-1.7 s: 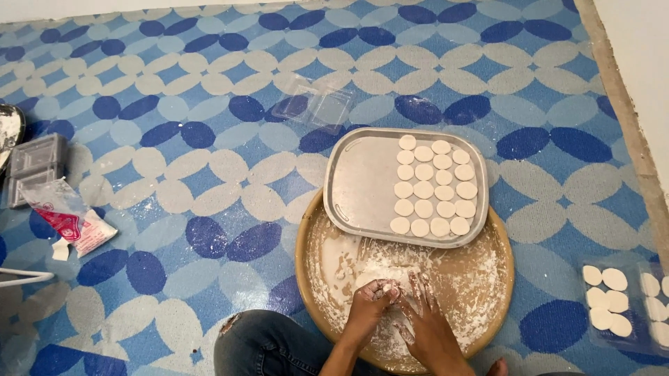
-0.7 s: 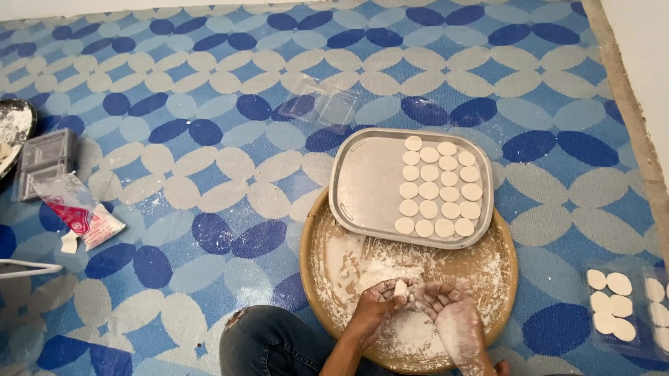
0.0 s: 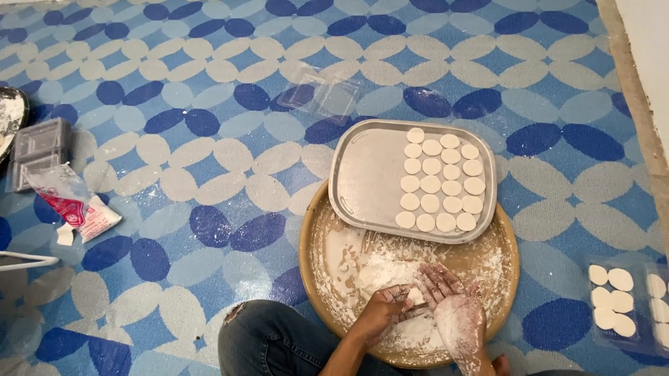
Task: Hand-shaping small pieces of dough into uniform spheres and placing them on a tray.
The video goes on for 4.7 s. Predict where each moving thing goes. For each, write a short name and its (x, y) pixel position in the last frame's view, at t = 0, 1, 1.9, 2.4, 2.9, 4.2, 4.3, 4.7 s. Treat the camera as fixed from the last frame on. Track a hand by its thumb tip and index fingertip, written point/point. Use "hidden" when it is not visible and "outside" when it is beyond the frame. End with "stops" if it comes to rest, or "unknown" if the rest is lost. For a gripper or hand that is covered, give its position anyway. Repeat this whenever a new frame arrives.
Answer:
small white dough piece: (414, 296) (399, 291) (418, 294) (417, 315) hidden hidden hidden (400, 298)
left hand: (410, 304)/(412, 292) (408, 295)/(410, 294) (396, 291)/(405, 288) (433, 329)/(430, 301) (429, 313)/(440, 314) (390, 300)/(406, 275) (393, 300)/(406, 275) (399, 305)/(398, 287)
right hand: (479, 279)/(439, 266) (410, 317)/(412, 283) (425, 315)/(422, 292) (484, 280)/(441, 251) (428, 296)/(438, 261) (411, 310)/(412, 292) (412, 315)/(407, 287) (402, 323)/(405, 288)

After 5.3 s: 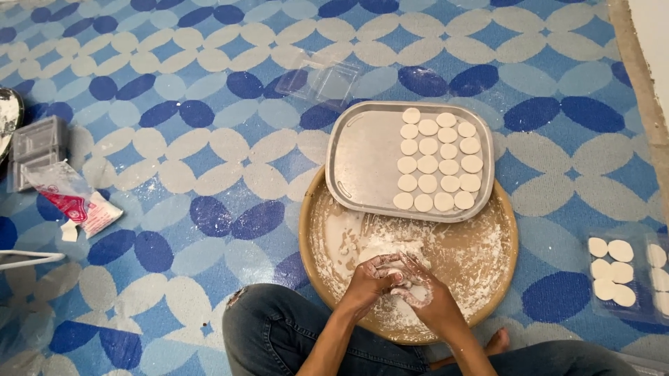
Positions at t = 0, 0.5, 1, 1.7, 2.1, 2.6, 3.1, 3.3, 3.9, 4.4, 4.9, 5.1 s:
small white dough piece: (396, 276) (408, 277) (407, 275) (399, 266) (400, 271) (399, 273) (398, 275) (402, 281) (410, 275) (413, 274) (406, 278) (407, 278)
left hand: (398, 279)/(396, 265) (399, 277)/(407, 259) (398, 278)/(403, 265) (400, 271)/(403, 267) (402, 274)/(405, 271) (391, 273)/(405, 272) (400, 284)/(399, 278) (403, 287)/(407, 278) (401, 278)/(408, 267) (404, 279)/(408, 260) (408, 288)/(406, 265) (410, 291)/(406, 271)
right hand: (403, 300)/(407, 265) (418, 293)/(421, 262) (419, 287)/(419, 264) (416, 295)/(417, 263) (407, 300)/(418, 252) (412, 289)/(408, 270) (415, 318)/(405, 270) (411, 300)/(402, 269) (420, 292)/(413, 263) (431, 292)/(430, 274) (417, 303)/(411, 277) (415, 301)/(415, 278)

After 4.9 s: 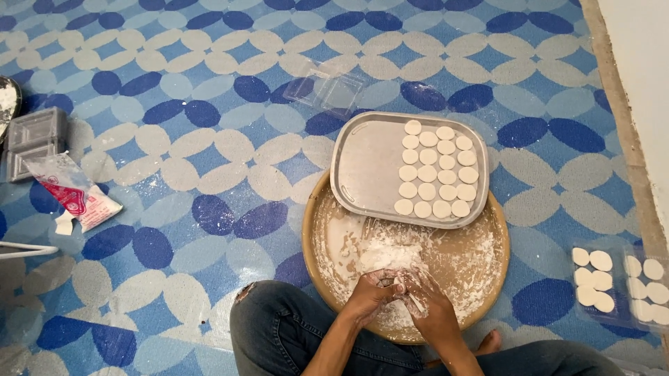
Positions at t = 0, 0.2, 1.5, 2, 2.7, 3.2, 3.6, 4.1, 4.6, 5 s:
left hand: (403, 291)/(399, 270) (403, 295)/(399, 276) (393, 274)/(400, 265) (393, 275)/(400, 272) (400, 284)/(398, 281) (391, 292)/(403, 266) (395, 288)/(399, 271) (406, 291)/(400, 269) (399, 287)/(401, 274) (392, 281)/(396, 267)
right hand: (408, 308)/(404, 282) (406, 306)/(406, 284) (415, 297)/(407, 277) (418, 297)/(417, 273) (400, 303)/(403, 267) (409, 300)/(413, 280) (408, 312)/(412, 283) (402, 305)/(400, 285) (414, 303)/(407, 281) (409, 316)/(414, 280)

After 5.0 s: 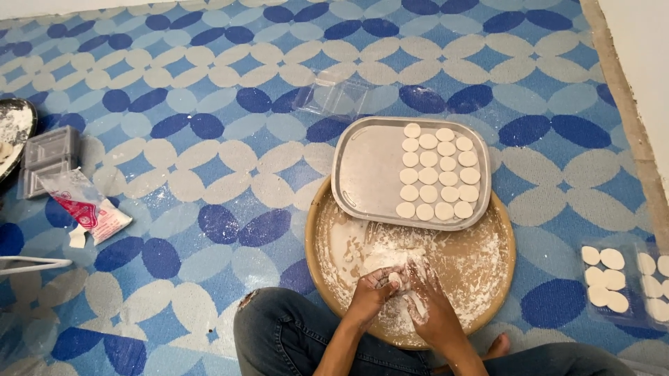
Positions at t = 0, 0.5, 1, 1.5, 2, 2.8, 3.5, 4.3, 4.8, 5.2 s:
small white dough piece: (394, 280) (405, 295) (405, 294) (396, 285) (408, 292) (405, 291) (406, 296) (403, 297) (395, 293) (387, 290)
left hand: (396, 285)/(400, 270) (401, 304)/(407, 285) (404, 296)/(411, 290) (398, 284)/(400, 282) (398, 285)/(410, 289) (398, 288)/(405, 290) (402, 295)/(403, 284) (402, 297)/(406, 293) (377, 269)/(399, 277) (391, 273)/(401, 266)
right hand: (415, 319)/(420, 283) (410, 305)/(412, 290) (416, 307)/(413, 276) (411, 310)/(419, 265) (416, 307)/(414, 282) (410, 304)/(407, 279) (416, 307)/(411, 283) (405, 310)/(401, 279) (411, 319)/(400, 290) (435, 286)/(430, 258)

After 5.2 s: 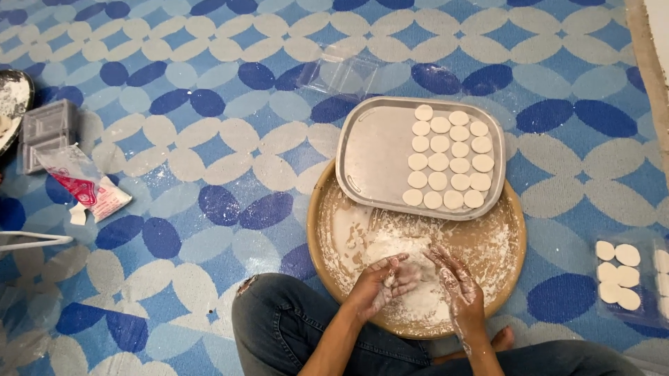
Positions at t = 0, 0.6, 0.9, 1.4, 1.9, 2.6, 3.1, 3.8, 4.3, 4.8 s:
small white dough piece: (391, 281) (394, 280) (399, 279) (405, 276) (407, 280) (413, 286) (410, 286) (408, 280) stops
left hand: (395, 264)/(406, 257) (362, 247)/(405, 247) (353, 248)/(398, 246) (400, 271)/(410, 273) (405, 276)/(403, 258) (402, 279)/(407, 258) (401, 286)/(407, 265) (403, 279)/(407, 266) (409, 279)/(409, 276) (398, 282)/(408, 273)
right hand: (440, 278)/(437, 249) (413, 308)/(402, 265) (397, 306)/(391, 280) (417, 299)/(415, 276) (413, 304)/(414, 268) (418, 299)/(413, 277) (413, 298)/(409, 267) (419, 299)/(422, 278) (413, 298)/(413, 270) (420, 294)/(417, 272)

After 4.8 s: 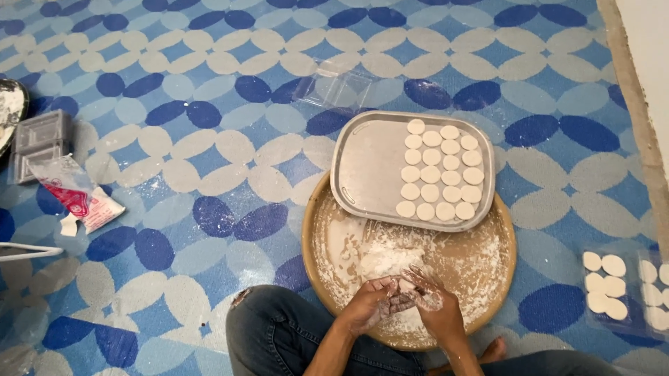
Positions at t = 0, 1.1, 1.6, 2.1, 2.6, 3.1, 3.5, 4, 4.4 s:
left hand: (393, 291)/(403, 281) (397, 298)/(397, 279) (397, 293)/(399, 267) (396, 293)/(400, 268) (400, 299)/(401, 264) (397, 287)/(393, 267) (392, 285)/(399, 272) (398, 293)/(397, 270) (396, 294)/(399, 265)
right hand: (414, 302)/(412, 280) (407, 316)/(402, 288) (413, 301)/(408, 281) (401, 312)/(403, 278) (411, 306)/(408, 288) (412, 302)/(411, 277) (416, 309)/(416, 281) (403, 312)/(405, 279) (411, 308)/(413, 286)

